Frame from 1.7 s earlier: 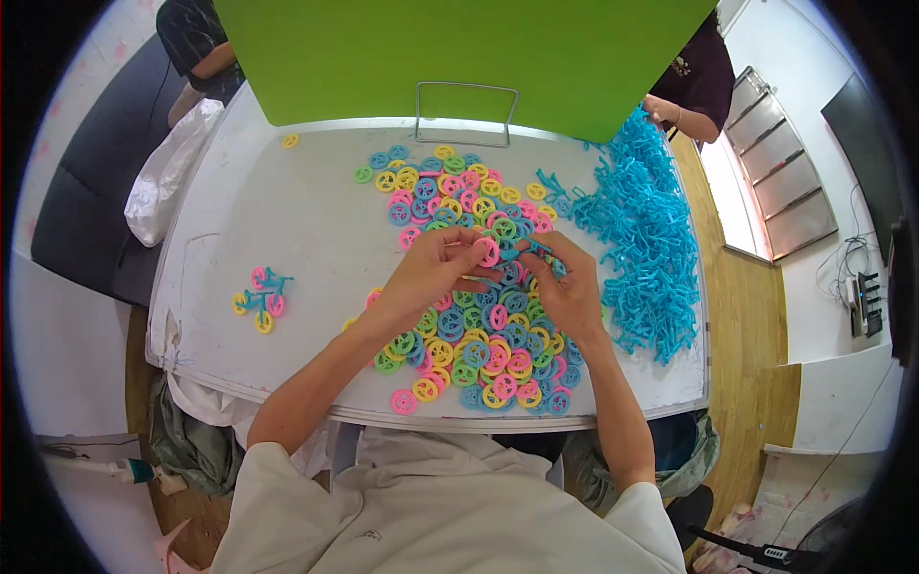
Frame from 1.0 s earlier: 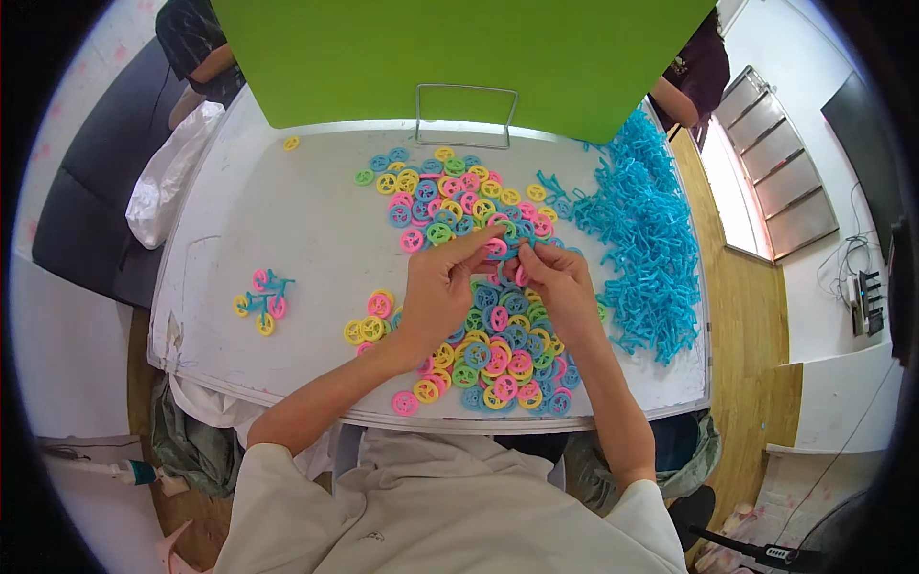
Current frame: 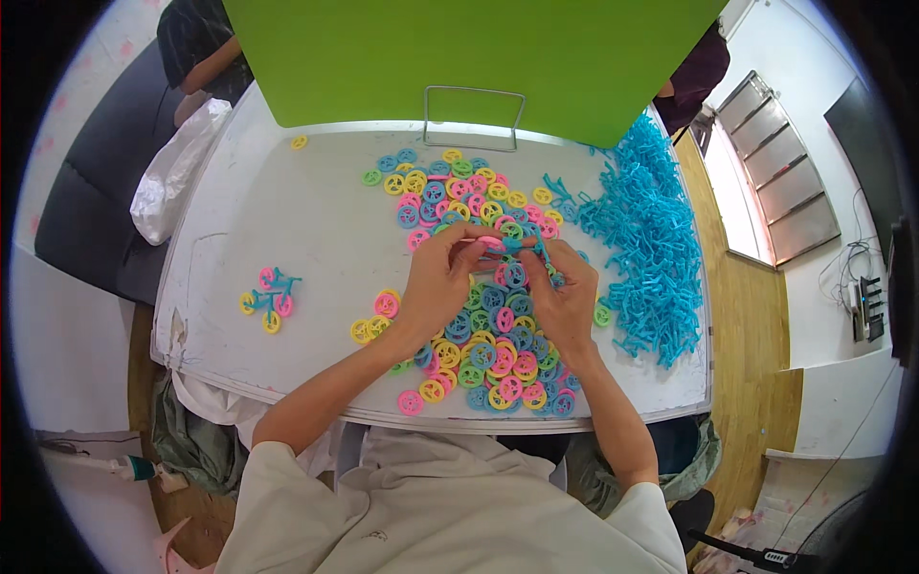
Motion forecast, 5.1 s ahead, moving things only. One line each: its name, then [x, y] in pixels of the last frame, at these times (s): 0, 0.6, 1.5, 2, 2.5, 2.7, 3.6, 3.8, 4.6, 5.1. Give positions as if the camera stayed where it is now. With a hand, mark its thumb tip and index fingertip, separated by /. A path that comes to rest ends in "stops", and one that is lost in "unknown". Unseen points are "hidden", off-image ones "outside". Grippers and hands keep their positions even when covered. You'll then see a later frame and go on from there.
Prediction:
teal toy bicycle frame with pink wheel: [526, 244] [330, 232] [280, 282] stops
pink toy wheel: [491, 245] [338, 260] [281, 304] stops
teal toy bicycle frame: [557, 187] [557, 187] [562, 182] [544, 219] [512, 250] [511, 252] [527, 244] [530, 244] [525, 238] [552, 220]
blue toy wheel: hidden hidden hidden [457, 224] [476, 243] [477, 246] [501, 244] [505, 246] [498, 239] [530, 235]
left hand: [484, 242]/[498, 234] [307, 219]/[313, 217] [447, 224]/[448, 207] [457, 231]/[455, 214] [479, 238]/[477, 236] [476, 244]/[467, 239] [485, 239]/[506, 221] [481, 243]/[506, 224] [477, 239]/[497, 223] [494, 241]/[504, 226]
right hand: [525, 254]/[525, 240] [608, 244]/[612, 228] [561, 185]/[575, 178] [540, 229]/[537, 219] [519, 260]/[520, 249] [515, 265]/[519, 256] [523, 248]/[517, 242] [527, 247]/[519, 248] [519, 244]/[517, 243] [556, 221]/[541, 208]

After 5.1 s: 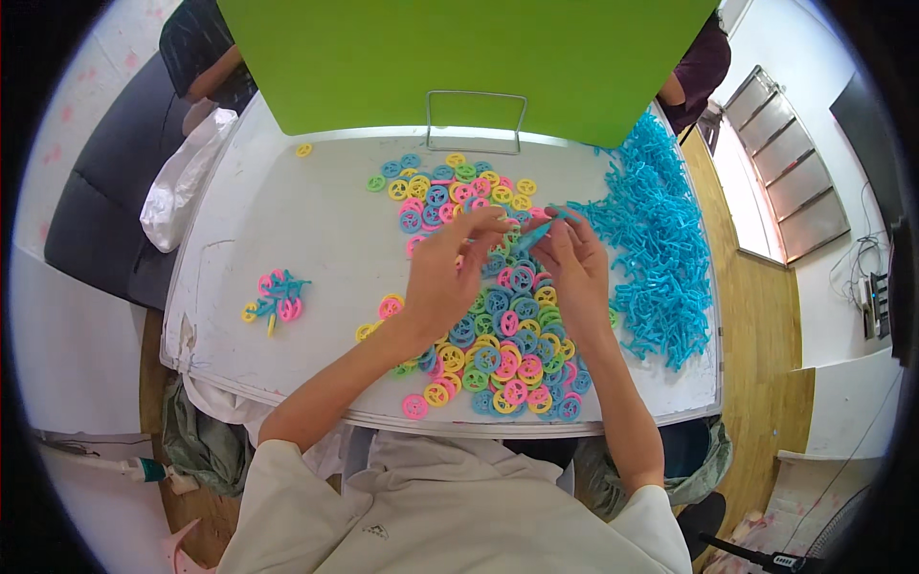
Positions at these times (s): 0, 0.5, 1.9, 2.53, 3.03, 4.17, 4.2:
teal toy bicycle frame: [554, 221] [559, 227] [526, 250] [521, 250] [519, 249] [295, 280] [295, 280]
blue toy wheel: [533, 237] [559, 258] hidden hidden hidden [277, 279] [277, 279]
blue toy wheel: hidden [493, 260] [491, 251] [497, 244] [493, 241] [305, 260] [305, 260]
left hand: [497, 244]/[506, 228] [492, 264]/[494, 247] [494, 256]/[484, 248] [492, 246]/[504, 221] [484, 242]/[494, 226] [462, 249]/[466, 234] [472, 257]/[475, 241]
right hand: [558, 222]/[544, 209] [568, 227]/[553, 200] [511, 262]/[510, 250] [517, 256]/[517, 244] [511, 254]/[514, 243] [601, 228]/[607, 220] [605, 224]/[611, 217]

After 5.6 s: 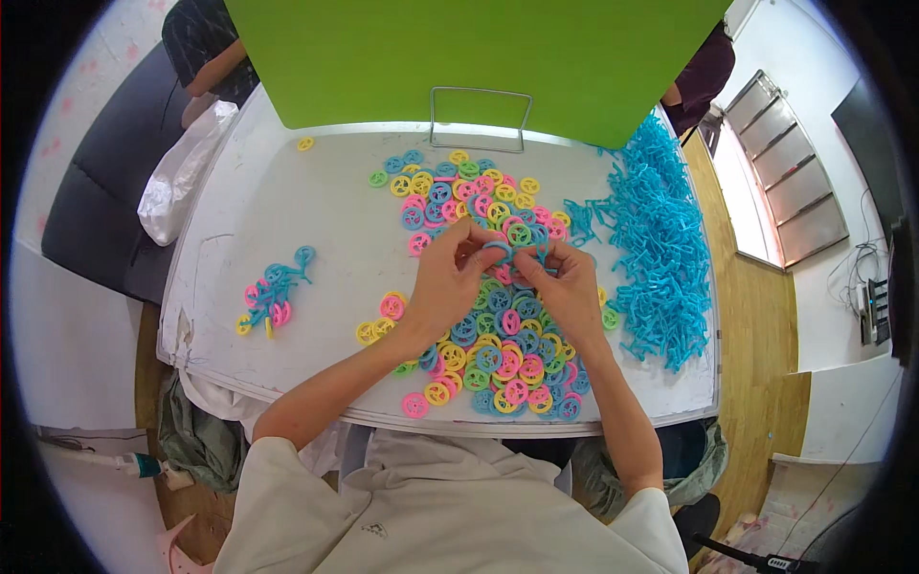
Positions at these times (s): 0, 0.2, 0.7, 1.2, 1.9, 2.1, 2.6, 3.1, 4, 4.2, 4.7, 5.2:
teal toy bicycle frame: [534, 255] [535, 254] [534, 254] [536, 252] [555, 231] [558, 235] [538, 250] [529, 247] [531, 247] [530, 251] [396, 260] [297, 269]
blue toy wheel: [497, 253] [504, 249] [502, 252] [507, 245] [544, 248] [568, 250] [551, 263] hidden hidden hidden hidden [279, 273]
blue toy wheel: hidden hidden hidden hidden hidden [506, 239] [498, 249] [495, 245] [501, 246] [500, 245] [391, 246] [310, 250]
left hand: [490, 252]/[497, 243] [491, 246]/[507, 230] [490, 244]/[504, 235] [482, 242]/[496, 235] [513, 270]/[513, 253] [504, 251]/[504, 238] [503, 245]/[502, 240] [496, 247]/[491, 236] [496, 243]/[502, 230] [492, 243]/[498, 229] [352, 184]/[360, 191] [426, 232]/[426, 217]
right hand: [516, 259]/[519, 263] [526, 249]/[518, 253] [518, 254]/[520, 252] [522, 257]/[524, 241] [553, 233]/[543, 222] [544, 239]/[539, 225] [519, 257]/[519, 243] [514, 258]/[515, 240] [519, 250]/[524, 247] [517, 255]/[525, 249] [602, 228]/[607, 213] [599, 237]/[608, 230]

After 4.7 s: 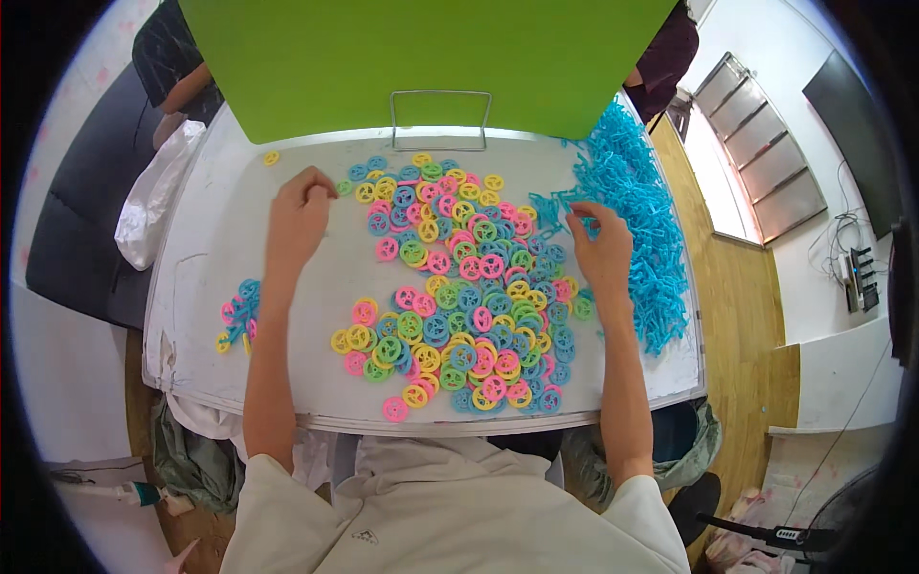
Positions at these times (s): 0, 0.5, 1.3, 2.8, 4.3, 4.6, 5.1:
teal toy bicycle frame: [367, 265] [271, 282] stops
blue toy wheel: [360, 252] [282, 261] stops
teal toy bicycle frame: hidden [561, 225] [506, 242] [503, 249] [548, 226] [551, 220] [544, 211]
green toy wheel: hidden hidden [464, 247] [475, 252] [547, 250] [558, 245] hidden
left hand: [320, 193]/[329, 200] [396, 236]/[395, 221] [452, 236]/[463, 233] [464, 251]/[471, 235] unknown
right hand: [571, 219]/[576, 204] [570, 229]/[579, 221] [509, 247]/[508, 226] [496, 245]/[488, 249] [542, 219]/[536, 216] [570, 210]/[547, 205] [553, 211]/[543, 197]

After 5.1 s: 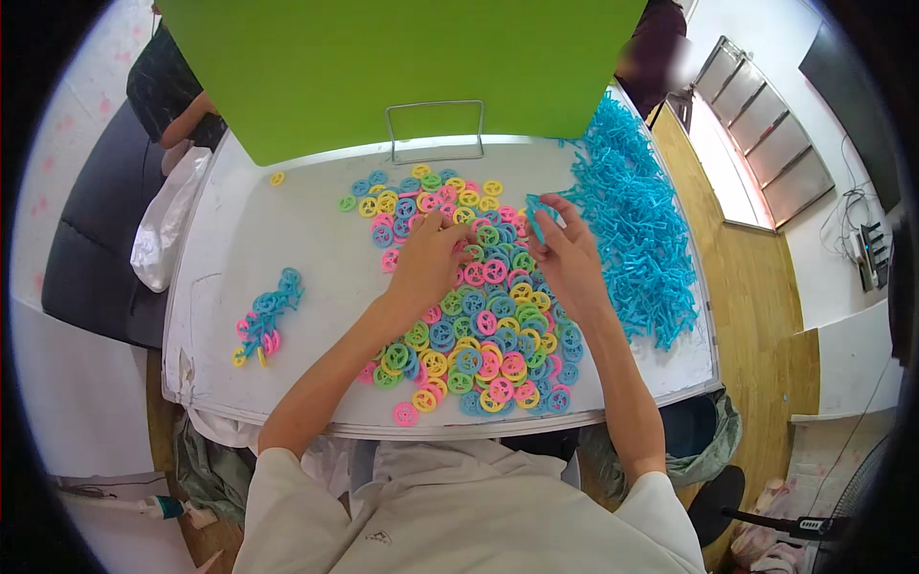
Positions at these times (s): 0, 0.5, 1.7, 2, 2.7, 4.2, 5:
teal toy bicycle frame: [538, 212] [507, 230] [495, 254] [497, 254] [492, 248] [452, 253] [332, 288]
green toy wheel: hidden [453, 239] [459, 256] [462, 255] [464, 247] [437, 239] [264, 313]
left hand: [466, 254]/[468, 237] [450, 240]/[447, 227] [464, 251]/[458, 247] [466, 254]/[456, 251] [461, 241]/[467, 233] [428, 226]/[443, 219] [364, 244]/[356, 236]
right hand: [546, 211]/[536, 198] [504, 235]/[505, 229] [482, 255]/[482, 254] [484, 253]/[481, 257] [486, 257]/[488, 241] [493, 256]/[486, 243] [567, 211]/[569, 191]

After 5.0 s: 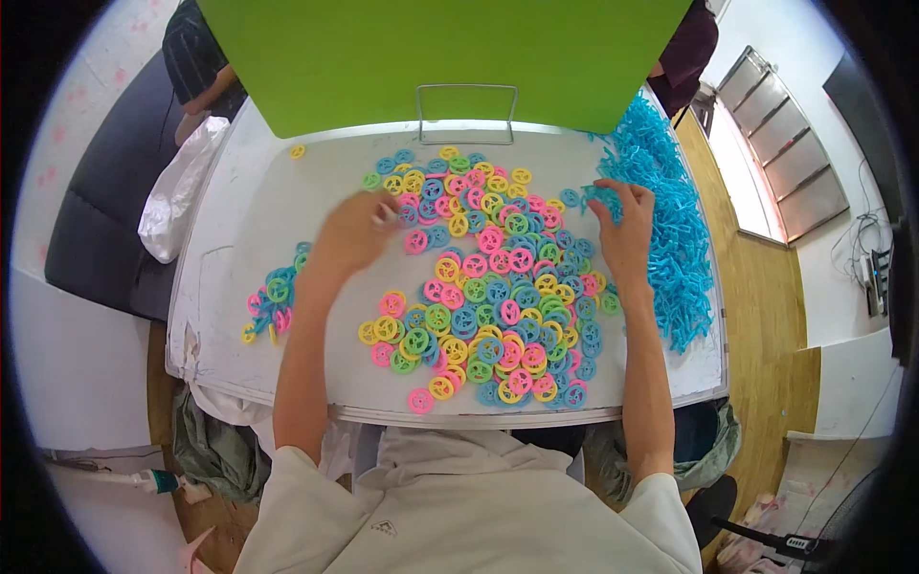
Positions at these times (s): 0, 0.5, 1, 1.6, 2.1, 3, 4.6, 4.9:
teal toy bicycle frame: [354, 268] [298, 282] stops
teal toy bicycle frame: [600, 195] [560, 216] [521, 236] [505, 255] [521, 243] [522, 236] [536, 223] [534, 236]
left hand: [386, 224]/[378, 216] [486, 233]/[479, 225] [490, 229]/[489, 224] [488, 239]/[500, 232] [490, 236]/[506, 220] [487, 236]/[496, 228] [492, 249]/[483, 237] [497, 233]/[492, 229]
right hand: [594, 207]/[598, 187] [554, 220]/[558, 210] [516, 250]/[524, 229] [521, 260]/[506, 245] [517, 249]/[518, 231] [516, 246]/[519, 236] [532, 232]/[523, 221] [518, 244]/[513, 233]

